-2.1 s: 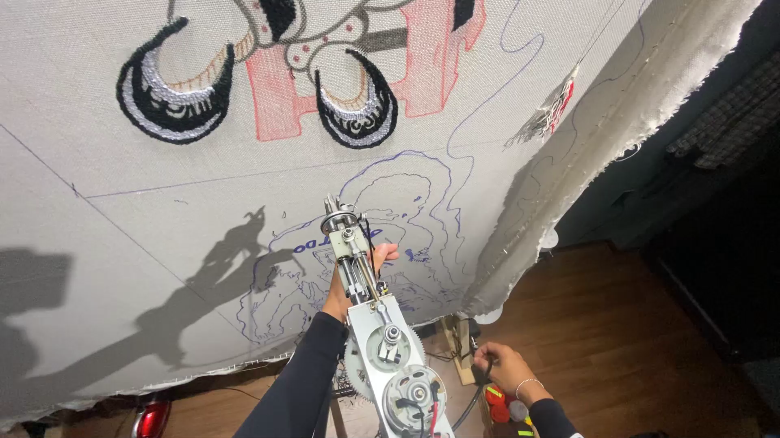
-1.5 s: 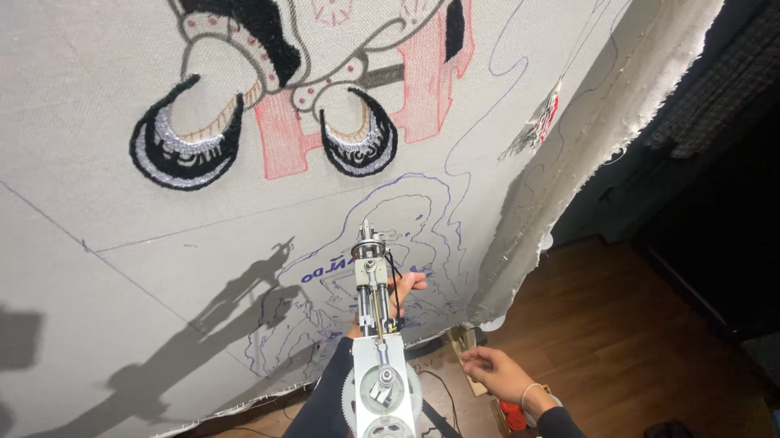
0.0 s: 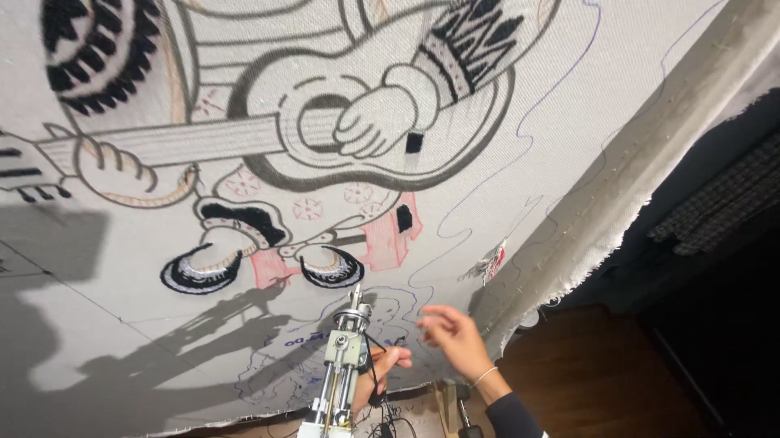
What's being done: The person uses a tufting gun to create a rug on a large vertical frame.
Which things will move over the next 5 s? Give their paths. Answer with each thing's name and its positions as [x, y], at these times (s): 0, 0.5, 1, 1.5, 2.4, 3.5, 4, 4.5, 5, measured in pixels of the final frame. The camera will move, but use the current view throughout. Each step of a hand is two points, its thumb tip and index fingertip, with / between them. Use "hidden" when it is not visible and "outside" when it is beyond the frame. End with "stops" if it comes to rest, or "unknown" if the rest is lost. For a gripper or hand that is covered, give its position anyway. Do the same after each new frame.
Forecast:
tufting gun: [336, 395] [293, 384] [315, 404] [339, 420] outside hidden outside outside outside
wire threader with yarn tassel: [492, 260] [493, 244] [393, 383] hidden hidden outside outside outside outside
black yarn strand: [374, 359] [328, 367] [347, 367] [367, 382] [355, 411] hidden [281, 421] [283, 417] [288, 414]
left hand: [391, 351]/[401, 355] [350, 360]/[363, 364] [368, 365]/[381, 369] [388, 379]/[396, 379] [365, 418]/[364, 409] unknown
right hand: [434, 317]/[428, 310] [533, 193]/[538, 194] [359, 298]/[348, 291] [338, 322]/[326, 317] [309, 364]/[289, 345] outside outside outside outside

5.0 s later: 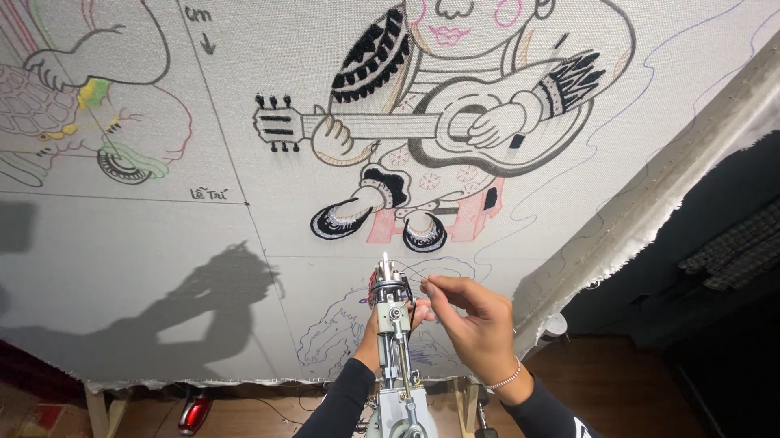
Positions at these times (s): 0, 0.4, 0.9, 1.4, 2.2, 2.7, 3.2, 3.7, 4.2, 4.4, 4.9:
tufting gun: [396, 363] [401, 368] [401, 370] [402, 371] [409, 369] [396, 370] [406, 372] [388, 364] [372, 338] [363, 340] [390, 347]
wire threader with yarn tassel: [373, 285] [366, 296] [368, 306] [366, 310] [496, 358] [544, 376] [505, 352] [467, 329] [534, 249] [532, 241] [532, 237]
black yarn strand: [412, 310] hidden hidden hidden [423, 292] [454, 311] [443, 332] [429, 326] [389, 324] [379, 328] [404, 313]
left hand: [413, 309]/[418, 305] [413, 307]/[420, 314] [403, 305]/[418, 313] [388, 298]/[424, 310] [436, 321]/[434, 314] [431, 320]/[439, 310] [425, 315]/[426, 318] [422, 319]/[411, 321] [407, 322]/[393, 323] [396, 325]/[386, 318] [399, 303]/[397, 308]
right hand: [432, 293]/[430, 278] [417, 284]/[415, 270] [408, 286]/[405, 269] [395, 278]/[391, 266] [420, 276]/[409, 276] [500, 319]/[501, 322] [459, 329]/[452, 329] [533, 277]/[530, 280] [587, 210]/[587, 208] [578, 199]/[578, 198] [511, 226]/[512, 224]

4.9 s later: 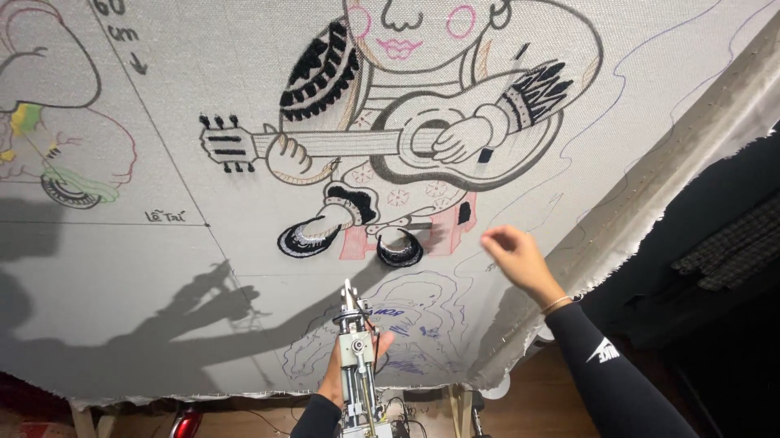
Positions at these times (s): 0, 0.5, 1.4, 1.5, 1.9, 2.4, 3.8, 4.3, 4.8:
tufting gun: [358, 380] [366, 387] [364, 389] [363, 389] [360, 387] [364, 388] [352, 400] [328, 413] [340, 407]
black yarn strand: [374, 341] [386, 347] [464, 329] [473, 329] [486, 330] [491, 335] [423, 329] [456, 349] [428, 357]
left hand: [368, 331]/[366, 335] [379, 334]/[375, 345] [390, 341]/[371, 346] [388, 340]/[370, 347] [384, 339]/[361, 354] [387, 340]/[365, 353] [382, 345]/[388, 350] [360, 344]/[368, 342] [376, 347]/[384, 330]
right hand: [485, 242]/[487, 240] [392, 365]/[390, 364] [531, 340]/[536, 348] [543, 342]/[548, 350] [579, 347]/[583, 357] [597, 351]/[602, 362] [459, 337]/[464, 342] [567, 348]/[582, 361] [448, 334]/[454, 346]

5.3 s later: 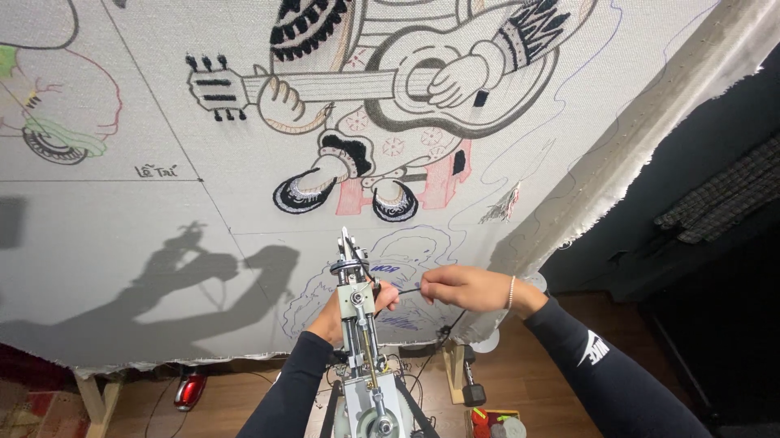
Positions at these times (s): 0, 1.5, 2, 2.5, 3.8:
tufting gun: [363, 350] [333, 360] [352, 358] [360, 357] [353, 352]
black yarn strand: [409, 291] [443, 307] [414, 316] [401, 313] [382, 321]
left hand: [395, 293]/[393, 303] [365, 297]/[358, 310] [386, 296]/[394, 287] [397, 306]/[399, 303] [382, 292]/[373, 311]
right hand: [425, 290]/[433, 303] [541, 311]/[543, 309] [442, 304]/[442, 307] [406, 303]/[407, 308] [470, 310]/[468, 304]

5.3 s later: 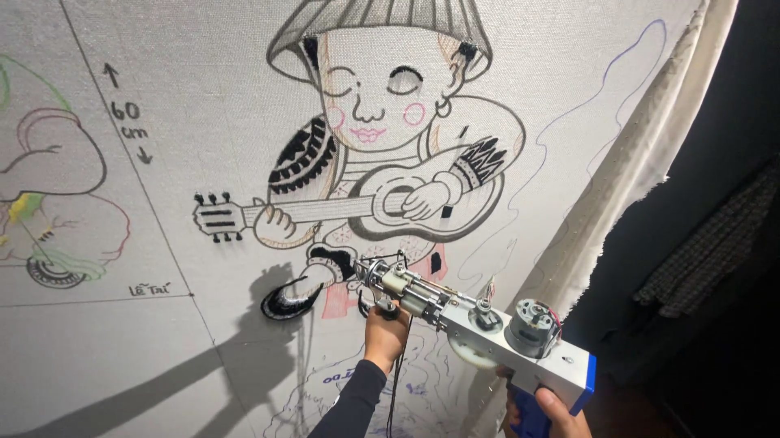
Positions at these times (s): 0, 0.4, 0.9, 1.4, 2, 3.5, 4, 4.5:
tufting gun: [487, 335] [482, 322] [465, 338] [464, 342] [454, 319] [493, 237] [548, 207] [533, 217]
black yarn strand: [401, 365] [400, 372] [387, 399] [393, 388] [385, 366] hidden hidden hidden
left hand: [405, 305]/[406, 310] [400, 323]/[397, 320] [386, 332]/[382, 333] [385, 336]/[381, 335] [377, 318]/[368, 316] [405, 229]/[392, 233] [446, 195]/[438, 199] [437, 201]/[430, 203]
right hand: [545, 387]/[524, 351] [558, 385]/[522, 362] [506, 391]/[505, 381] [510, 393]/[504, 382] [502, 371]/[495, 359] [532, 281]/[518, 274] unknown

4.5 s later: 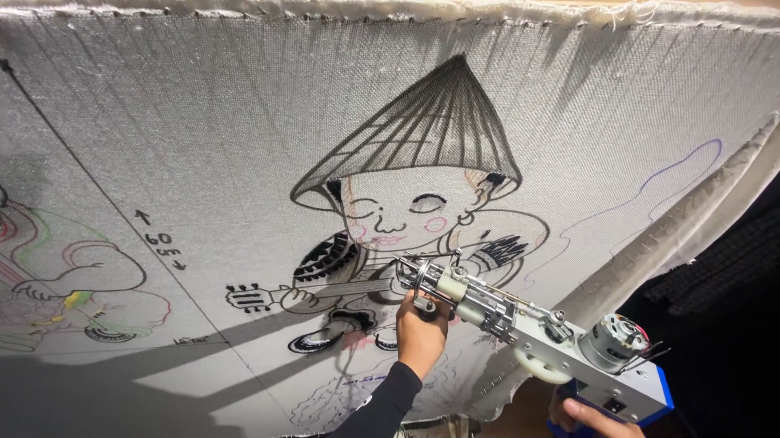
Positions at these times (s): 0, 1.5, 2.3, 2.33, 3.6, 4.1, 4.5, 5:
tufting gun: [536, 335] [528, 332] [531, 334] [531, 335] [555, 320] [564, 319] [567, 321] [564, 326]
left hand: [446, 298]/[439, 300] [443, 302]/[438, 300] [445, 303]/[443, 303] [445, 303]/[443, 302] [468, 291]/[472, 285] [477, 294]/[474, 283] [475, 288]/[467, 287] [482, 285]/[472, 281]

